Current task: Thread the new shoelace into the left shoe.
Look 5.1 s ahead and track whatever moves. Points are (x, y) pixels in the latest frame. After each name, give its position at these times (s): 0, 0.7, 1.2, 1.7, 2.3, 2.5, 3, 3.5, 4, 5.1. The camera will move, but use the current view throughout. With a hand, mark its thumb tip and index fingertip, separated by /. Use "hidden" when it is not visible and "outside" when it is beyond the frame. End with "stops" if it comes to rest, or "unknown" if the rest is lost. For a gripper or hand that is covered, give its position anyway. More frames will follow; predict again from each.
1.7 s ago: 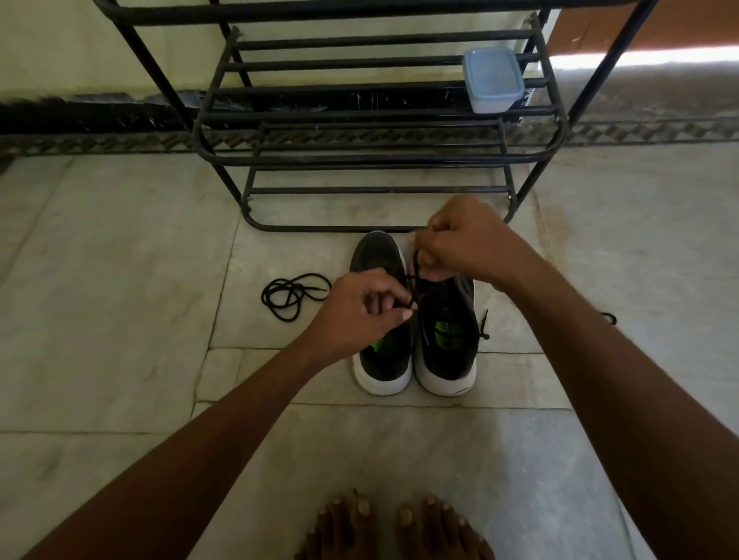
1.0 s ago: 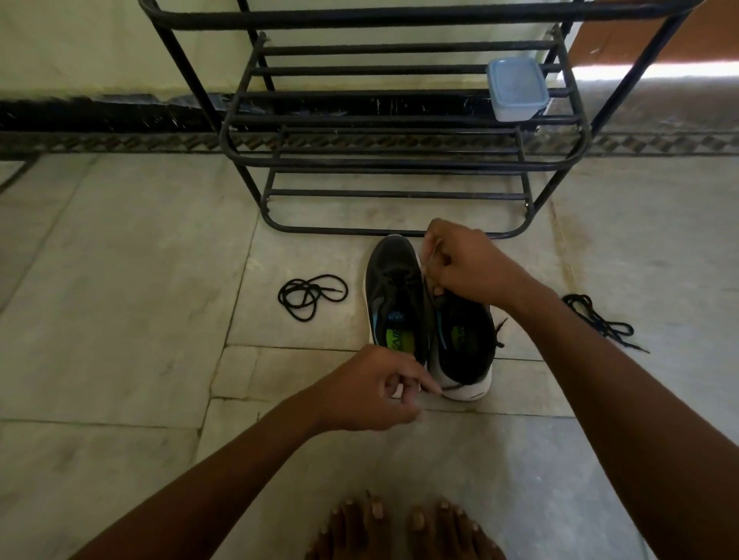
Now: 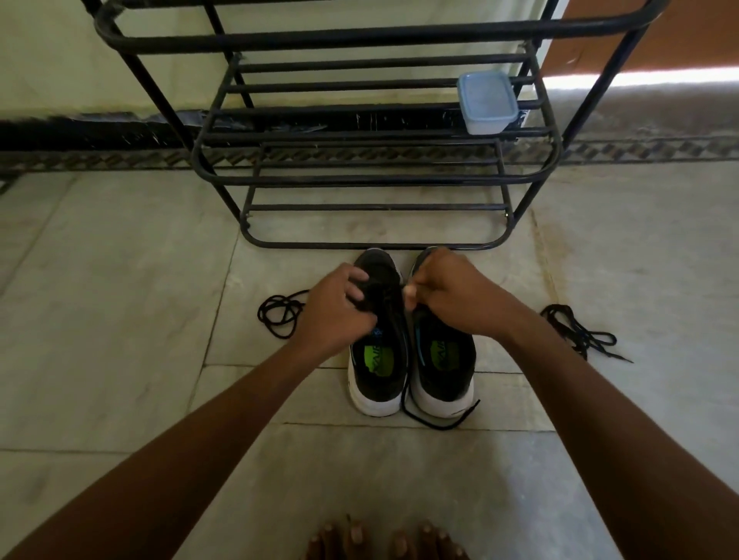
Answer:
black shoelace: (404, 298) (394, 273) (394, 278) (392, 280) (387, 283) (381, 288) (359, 301) (342, 298) (335, 301) (335, 315)
left hand: (378, 318)/(367, 282) (355, 310)/(363, 304) (353, 310)/(362, 305) (354, 310)/(362, 302) (355, 306)/(365, 300) (356, 303)/(365, 299) (344, 295)/(352, 293) (332, 295)/(324, 293) (328, 291)/(329, 261) (324, 323)/(329, 323)
right hand: (406, 285)/(408, 310) (394, 290)/(394, 281) (388, 296)/(390, 290) (385, 293)/(387, 290) (383, 292)/(385, 288) (381, 294)/(384, 291) (371, 312)/(382, 296) (379, 324)/(381, 320) (379, 324)/(382, 328) (391, 280)/(381, 268)

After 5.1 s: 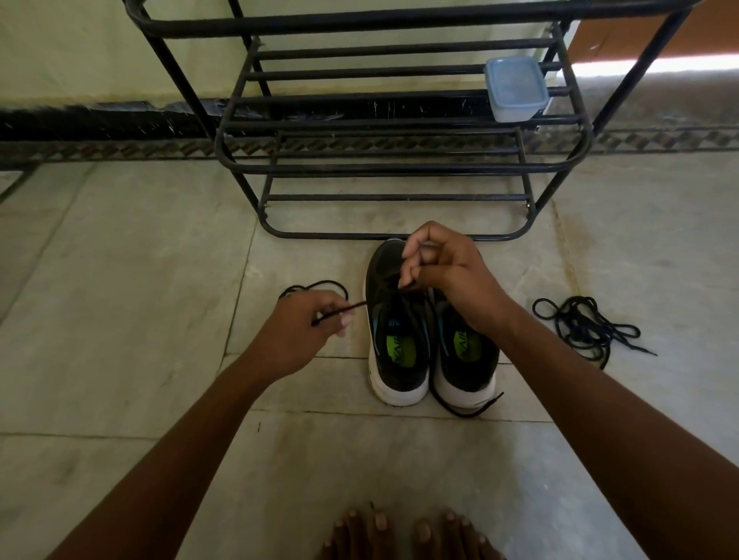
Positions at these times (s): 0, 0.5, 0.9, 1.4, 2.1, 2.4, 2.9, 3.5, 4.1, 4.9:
black shoelace: (360, 305) (351, 349) (348, 328) (411, 279) (420, 254) (424, 269) (422, 271) (414, 275) (408, 277) (402, 276)
left hand: (349, 313)/(354, 313) (297, 371)/(295, 366) (289, 383)/(273, 375) (413, 289)/(409, 266) (397, 310)/(388, 295) (377, 309)/(376, 300) (375, 310)/(376, 298) (376, 309)/(376, 298) (376, 310)/(379, 298) (376, 296)/(384, 295)
right hand: (418, 269)/(408, 258) (433, 291)/(413, 272) (415, 300)/(409, 285) (407, 258)/(407, 260) (422, 261)/(423, 282) (424, 285)/(422, 284) (416, 293)/(414, 290) (408, 287)/(407, 284) (402, 289)/(404, 288) (400, 292)/(402, 284)

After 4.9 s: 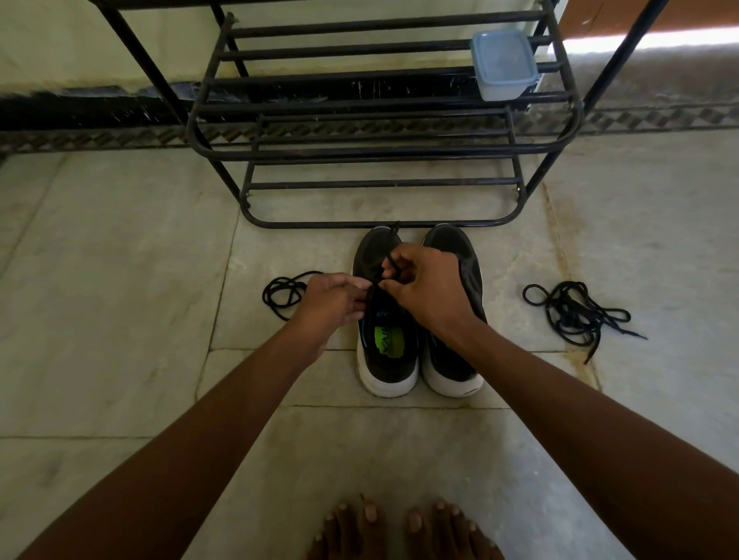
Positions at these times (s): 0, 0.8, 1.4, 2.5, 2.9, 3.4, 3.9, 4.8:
black shoelace: (388, 266) (341, 288) (341, 337) (351, 276) (344, 268) (341, 277) (377, 277) (387, 283)
left hand: (362, 286)/(371, 285) (331, 280)/(319, 258) (341, 376)/(342, 384) (336, 235)/(336, 240) (306, 294)/(316, 303) (340, 291)/(346, 300) (384, 282)/(380, 278) (393, 285)/(382, 291)
right hand: (386, 281)/(388, 274) (387, 319)/(390, 305) (395, 302)/(394, 300) (370, 269)/(364, 259) (414, 246)/(397, 229) (393, 302)/(396, 278) (413, 294)/(408, 297) (418, 296)/(412, 295)

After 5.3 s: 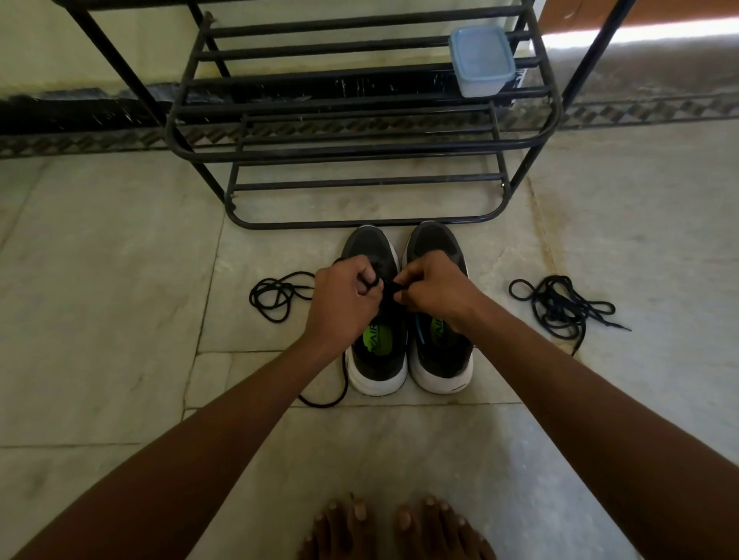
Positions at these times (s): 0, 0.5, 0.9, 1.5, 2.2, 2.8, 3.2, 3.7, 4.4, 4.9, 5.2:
black shoelace: (373, 283) (371, 281) (373, 283) (378, 281) (395, 289) (397, 288) (401, 281) (398, 292) (341, 327) (329, 299) (325, 286)
left hand: (379, 281)/(371, 288) (379, 284)/(370, 290) (381, 286)/(372, 294) (378, 287)/(372, 291) (366, 289)/(366, 289) (367, 290)/(362, 299) (368, 290)/(363, 300) (371, 306)/(356, 286) (331, 322)/(335, 323) (316, 291)/(315, 290) (295, 308)/(303, 312)
right hand: (400, 293)/(393, 288) (400, 294)/(392, 291) (394, 290)/(391, 292) (397, 280)/(390, 285) (421, 256)/(424, 262) (408, 233)/(420, 240) (414, 271)/(421, 269) (407, 299)/(414, 296) (384, 284)/(407, 276) (363, 303)/(346, 264) (355, 274)/(355, 258)

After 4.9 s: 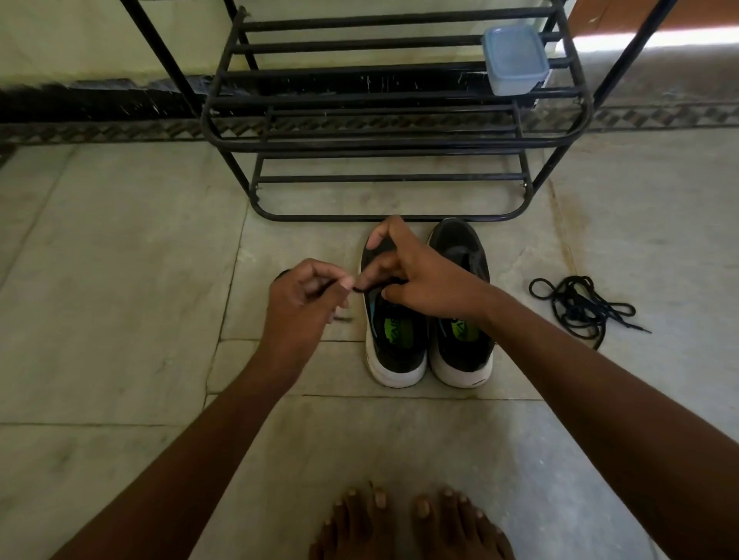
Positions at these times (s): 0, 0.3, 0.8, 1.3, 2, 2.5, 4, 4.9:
black shoelace: (358, 289) (353, 276) (353, 260) (371, 263) (386, 268) (393, 275) (433, 262) (437, 281)
left hand: (346, 280)/(344, 279) (322, 297)/(329, 301) (339, 298)/(342, 307) (383, 275)/(377, 274) (403, 277)/(385, 284) (409, 278)/(392, 290) (403, 298)/(390, 288) (397, 296)/(379, 293)
right hand: (390, 293)/(375, 255) (385, 264)/(386, 249) (410, 248)/(418, 238) (408, 288)/(409, 276) (421, 291)/(417, 275) (421, 289)/(417, 277) (451, 250)/(437, 247) (436, 241)/(441, 255)

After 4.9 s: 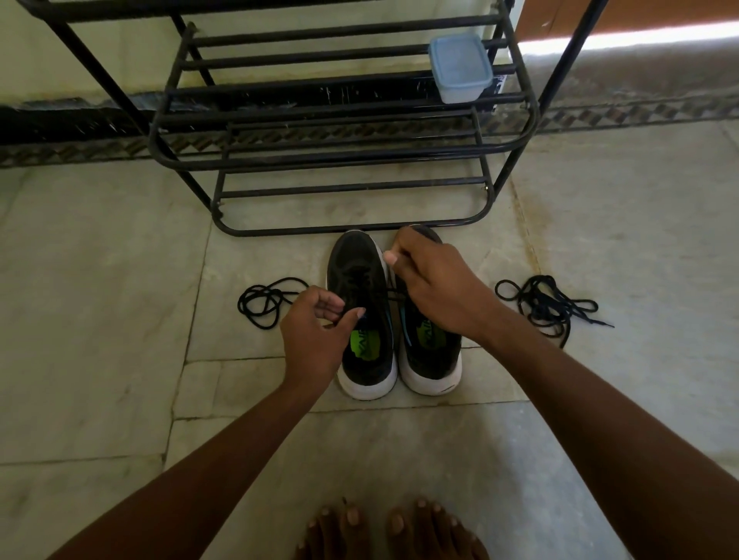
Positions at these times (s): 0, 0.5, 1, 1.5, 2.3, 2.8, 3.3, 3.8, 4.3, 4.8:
black shoelace: (393, 292) (395, 300) (396, 334) (383, 290) (384, 266) (385, 263) (375, 276) (368, 280) (354, 288) (356, 285)
left hand: (360, 307)/(341, 306) (403, 325)/(394, 313) (387, 389)/(391, 381) (368, 298)/(362, 281) (355, 305)/(342, 284) (341, 303)/(343, 299) (346, 317)/(344, 298) (339, 316)/(342, 301) stops
right hand: (389, 252)/(395, 265) (390, 263)/(398, 281) (393, 302)/(394, 289) (376, 269)/(383, 287) (388, 264)/(384, 274) (382, 279)/(378, 273) (366, 292)/(362, 291) (360, 295)/(363, 294) (361, 300)/(350, 298) (357, 294)/(356, 295)

